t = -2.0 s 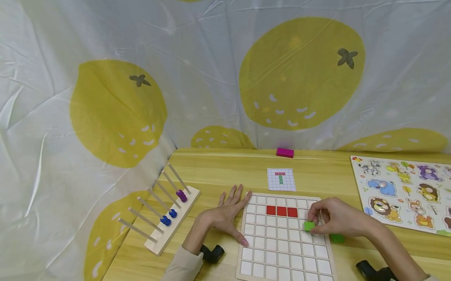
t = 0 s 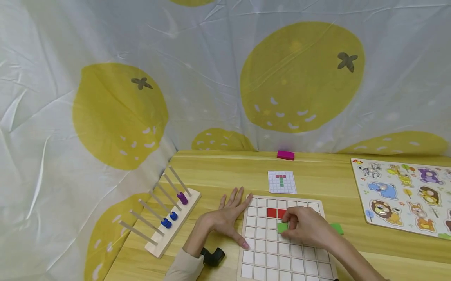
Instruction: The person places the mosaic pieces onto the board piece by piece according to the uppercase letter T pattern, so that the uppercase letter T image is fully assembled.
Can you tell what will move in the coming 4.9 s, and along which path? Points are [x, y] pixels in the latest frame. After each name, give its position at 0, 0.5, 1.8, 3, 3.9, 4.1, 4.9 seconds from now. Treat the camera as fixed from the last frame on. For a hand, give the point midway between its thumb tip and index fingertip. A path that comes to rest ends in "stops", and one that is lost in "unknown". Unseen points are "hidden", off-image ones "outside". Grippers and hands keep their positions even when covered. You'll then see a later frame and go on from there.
green square mosaic tile: [338, 229] [338, 229] hidden [331, 220] [283, 236] stops
green square mosaic tile: [337, 241] [337, 241] [337, 241] [337, 241] [337, 241] [337, 241] [330, 231]
right hand: [278, 232] [280, 230] [285, 224] [322, 225] [293, 231] [322, 232] [323, 233]

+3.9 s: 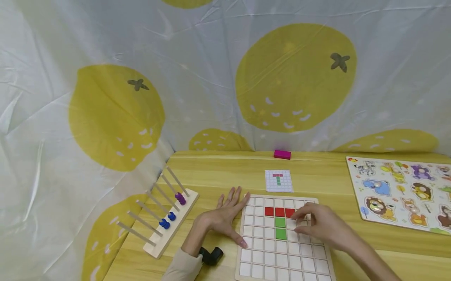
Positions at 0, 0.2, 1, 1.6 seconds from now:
green square mosaic tile: [333, 238] [333, 238] [326, 227] hidden
right hand: [290, 229] [318, 230] [319, 231] unknown

